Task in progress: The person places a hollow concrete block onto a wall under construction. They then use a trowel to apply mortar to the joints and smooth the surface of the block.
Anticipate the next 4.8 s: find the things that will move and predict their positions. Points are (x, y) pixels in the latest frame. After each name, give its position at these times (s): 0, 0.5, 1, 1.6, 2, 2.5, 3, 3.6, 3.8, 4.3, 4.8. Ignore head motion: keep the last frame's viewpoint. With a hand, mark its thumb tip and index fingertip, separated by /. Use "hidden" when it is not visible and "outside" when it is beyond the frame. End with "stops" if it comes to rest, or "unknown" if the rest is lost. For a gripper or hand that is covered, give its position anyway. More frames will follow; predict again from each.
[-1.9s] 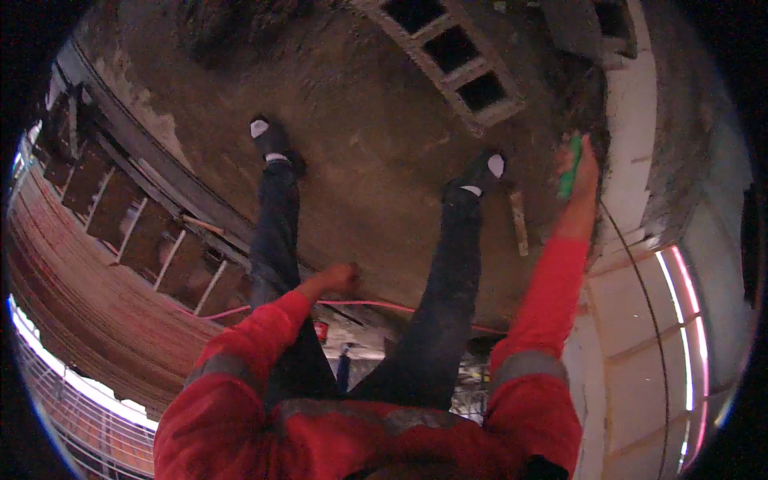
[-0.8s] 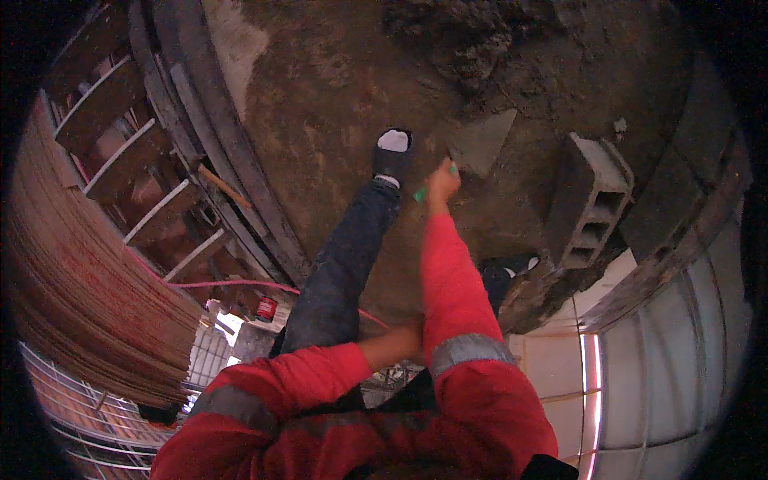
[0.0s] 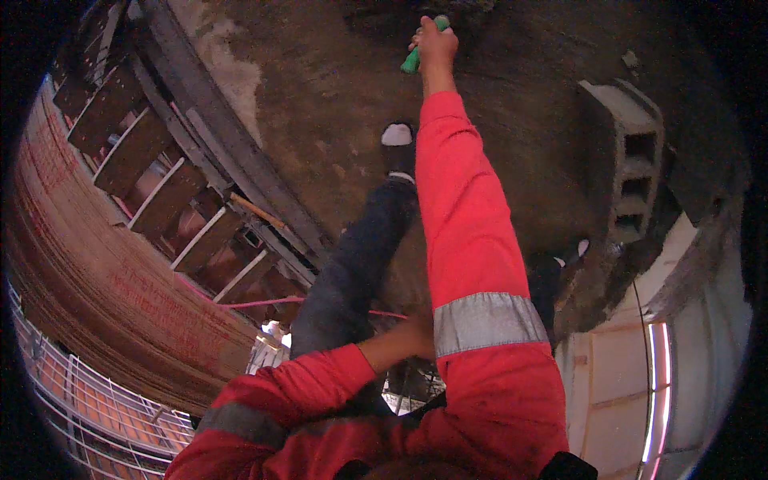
green-handled trowel: (444, 20) (620, 217) (639, 302) (653, 257) (642, 253) (634, 279) (614, 300) outside outside (534, 27) (506, 120)
left hand: (464, 350)/(462, 334) (440, 313)/(433, 302) (421, 310)/(415, 303) (462, 329)/(450, 322) (462, 333)/(451, 326) (464, 337)/(457, 331) (450, 324)/(441, 319) (466, 336)/(472, 313) (447, 343)/(454, 319) (464, 344)/(463, 327) (459, 342)/(467, 325)
right hand: (423, 19)/(428, 25) (612, 227)/(606, 222) (631, 311)/(629, 313) (650, 260)/(653, 259) (641, 257)/(637, 257) (636, 278)/(630, 278) (612, 304)/(611, 301) (551, 7)/(574, 14) (508, 3)/(526, 11) (519, 34)/(531, 46) (486, 112)/(488, 125)

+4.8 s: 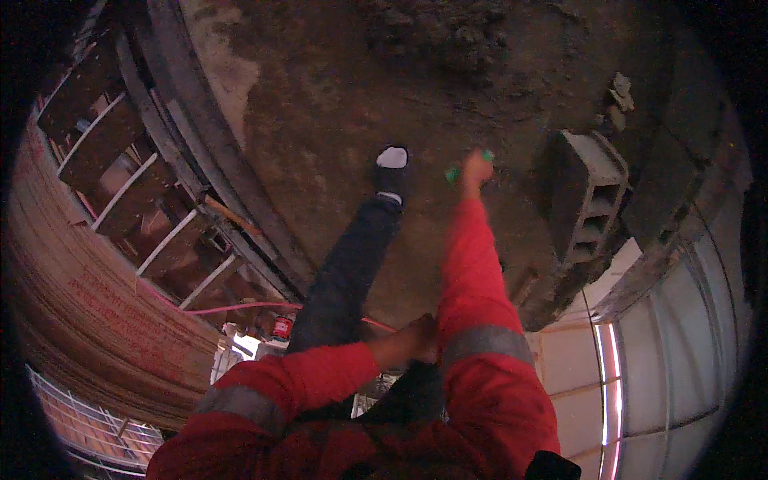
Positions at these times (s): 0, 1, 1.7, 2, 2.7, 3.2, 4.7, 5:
green-handled trowel: (490, 155) (476, 71) (358, 106) (402, 40) (451, 77) (495, 77) (488, 209) (465, 92)
left hand: (450, 348)/(453, 333) (426, 354)/(424, 350) (452, 351)/(456, 344) (449, 353)/(452, 347) (452, 356)/(456, 353) (458, 361)/(474, 356) (446, 363)/(446, 350) (437, 362)/(433, 354)
right hand: (474, 146)/(472, 157) (463, 77)/(462, 85) (360, 133)/(373, 133) (388, 42)/(400, 51) (439, 79)/(450, 87) (488, 100)/(498, 109) (479, 206)/(485, 210) (451, 93)/(452, 97)

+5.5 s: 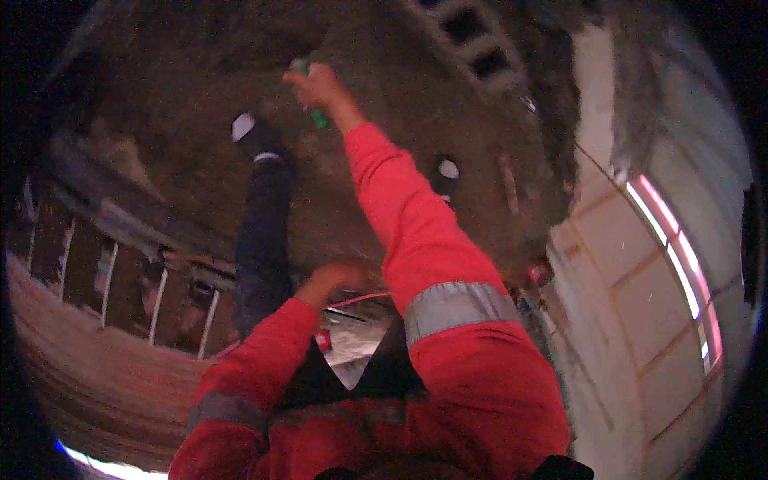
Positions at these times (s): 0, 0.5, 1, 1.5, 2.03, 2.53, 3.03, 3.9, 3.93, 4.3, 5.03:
green-handled trowel: (298, 66) (517, 198) (565, 204) (568, 186) (547, 174) (556, 144) (350, 17) (250, 62) (241, 56) (221, 28) (485, 153)
left hand: (376, 290)/(370, 280) (332, 278)/(334, 268) (382, 284)/(367, 283) (366, 278)/(359, 272) (374, 282)/(363, 278) (379, 273)/(368, 263) (418, 250)/(409, 240) (413, 291)/(417, 271) (413, 293)/(417, 273) (408, 296)/(410, 279) (362, 277)/(354, 268)
right hand: (286, 78)/(298, 85) (514, 208)/(511, 210) (559, 209)/(560, 203) (565, 187)/(572, 184) (555, 175)/(543, 175) (559, 144)/(549, 147) (340, 26)/(356, 28) (235, 69)/(237, 77) (228, 61)/(229, 68) (210, 34)/(210, 39) (480, 172)/(480, 173)

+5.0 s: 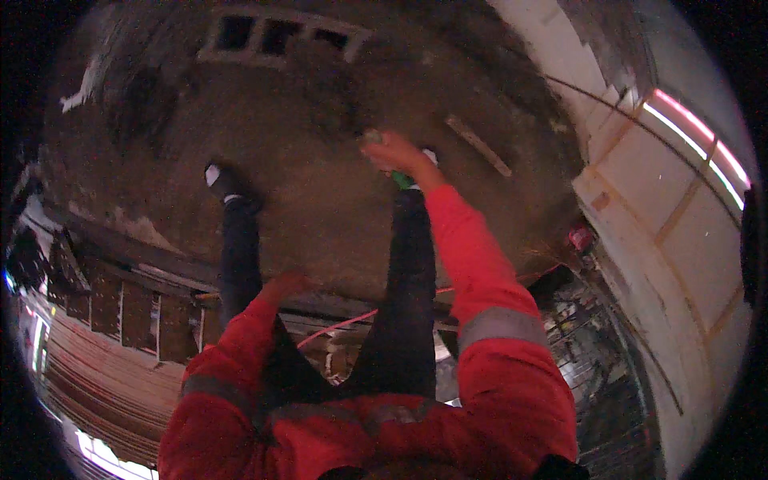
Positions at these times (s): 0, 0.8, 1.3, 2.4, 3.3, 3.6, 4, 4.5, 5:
green-handled trowel: (365, 130) (559, 140) (543, 149) (262, 120) (175, 30) (135, 16) (157, 45) (170, 67) (157, 112)
left hand: (314, 287)/(313, 280) (335, 278)/(328, 273) (338, 289)/(328, 288) (321, 276)/(322, 269) (214, 204)/(219, 198) (154, 206)/(160, 197) (179, 174)/(189, 174) (176, 185)/(188, 186) (198, 231)/(204, 224)
right hand: (365, 152)/(372, 153) (557, 144)/(562, 140) (544, 149)/(544, 153) (264, 130)/(273, 126) (182, 41)/(190, 26) (148, 14)/(151, 8) (161, 42)/(162, 35) (173, 73)/(182, 62) (158, 121)/(175, 109)

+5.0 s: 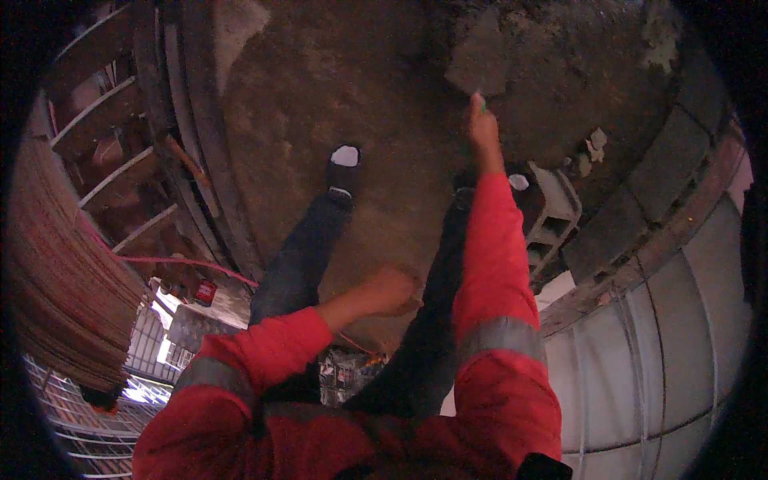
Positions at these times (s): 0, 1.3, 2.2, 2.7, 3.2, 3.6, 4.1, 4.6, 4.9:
green-handled trowel: (479, 82) (459, 86) (474, 318) (438, 330) (469, 334) (467, 346) (456, 342) (456, 304) (424, 262)
left hand: (415, 304)/(408, 288) (386, 323)/(382, 311) (317, 302)/(314, 287) (391, 341)/(396, 332) (417, 358)/(423, 354) (419, 357)/(424, 353) (408, 358)/(410, 351) (415, 337)/(421, 327) (488, 247)/(505, 231)
right hand: (473, 98)/(475, 107) (446, 83)/(445, 91) (464, 323)/(459, 319) (437, 331)/(433, 329) (472, 336)/(471, 334) (471, 345)/(469, 345) (457, 342)/(457, 339) (461, 306)/(454, 297) (423, 266)/(414, 261)

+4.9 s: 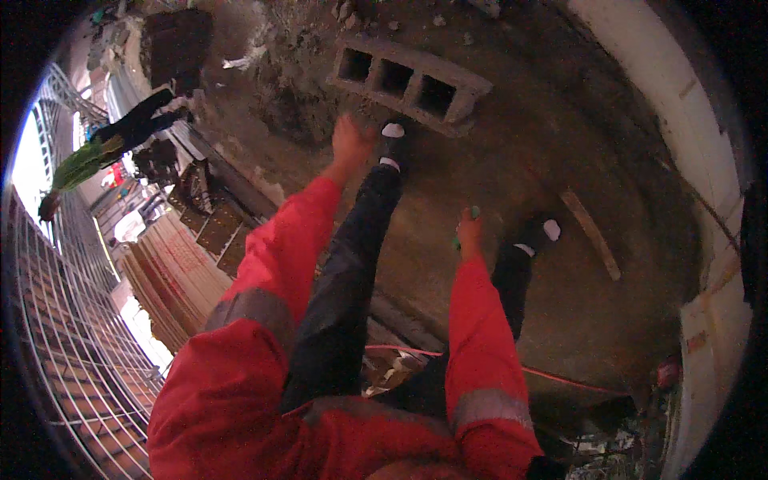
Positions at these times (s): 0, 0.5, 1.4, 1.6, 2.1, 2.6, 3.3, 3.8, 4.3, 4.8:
green-handled trowel: (476, 206) (461, 198) stops
hollow concrete block: (406, 82) (415, 83) (485, 101) (563, 114) (602, 72) (595, 60) stops
left hand: (373, 130)/(349, 113) (358, 80)/(339, 81) (380, 90)/(372, 74) (462, 71)/(452, 52) (525, 22)/(510, 9) (524, 13)/(510, 0) (527, 15)/(514, 5) (531, 16)/(512, 10) (536, 1)/outside (535, 5)/outside
right hand: (465, 209)/(467, 215) (461, 149)/(488, 146) (546, 189)/(555, 195) (593, 225)/(600, 229) (632, 162)/(635, 165) (634, 134)/(637, 135) (635, 134)/(637, 138) (637, 134)/(639, 137) (638, 128)/(646, 130) (636, 138)/(642, 139)

